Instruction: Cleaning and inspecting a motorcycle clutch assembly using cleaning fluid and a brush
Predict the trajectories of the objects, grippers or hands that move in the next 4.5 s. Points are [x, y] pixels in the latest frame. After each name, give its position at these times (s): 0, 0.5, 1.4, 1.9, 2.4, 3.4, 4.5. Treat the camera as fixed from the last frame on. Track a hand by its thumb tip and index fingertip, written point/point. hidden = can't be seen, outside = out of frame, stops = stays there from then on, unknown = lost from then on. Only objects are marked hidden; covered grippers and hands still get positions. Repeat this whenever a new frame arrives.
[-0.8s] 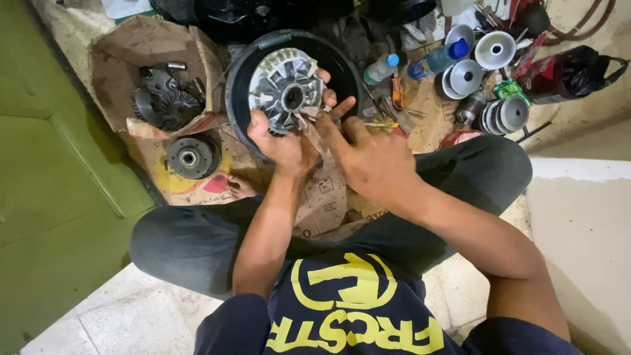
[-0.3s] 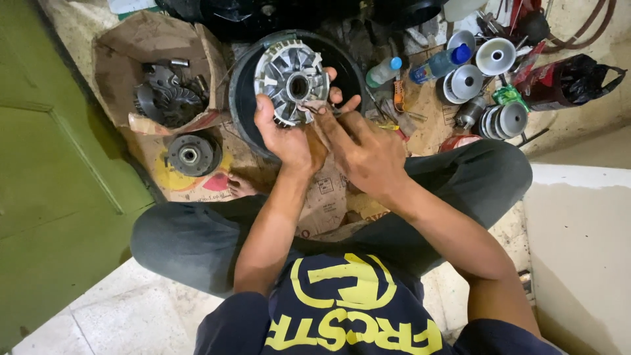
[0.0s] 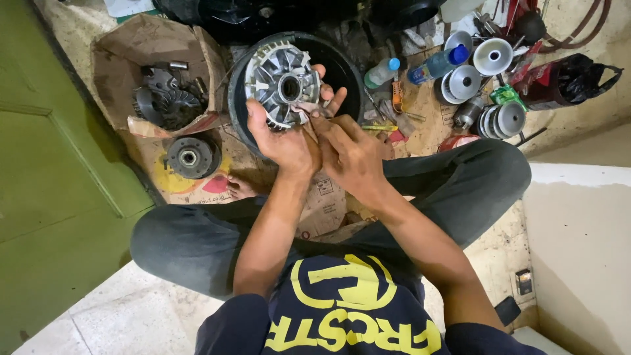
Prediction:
silver finned clutch pulley: [283, 85] [298, 91] [284, 90] [303, 87] [285, 97] [288, 98] [310, 98]
small beige rag: [307, 111] [317, 136] [308, 119] [319, 117] [314, 117] [317, 117] [330, 136]
left hand: [246, 105]/[309, 70] [265, 104]/[307, 72] [249, 109]/[313, 72] [276, 97]/[319, 75] [287, 126]/[278, 67] [294, 125]/[269, 67] [288, 100]/[324, 74]
right hand: [321, 133]/[311, 124] [339, 132]/[336, 140] [324, 131]/[321, 124] [340, 136]/[332, 133] [322, 138]/[326, 134] [323, 139]/[329, 132] [336, 121]/[333, 117]

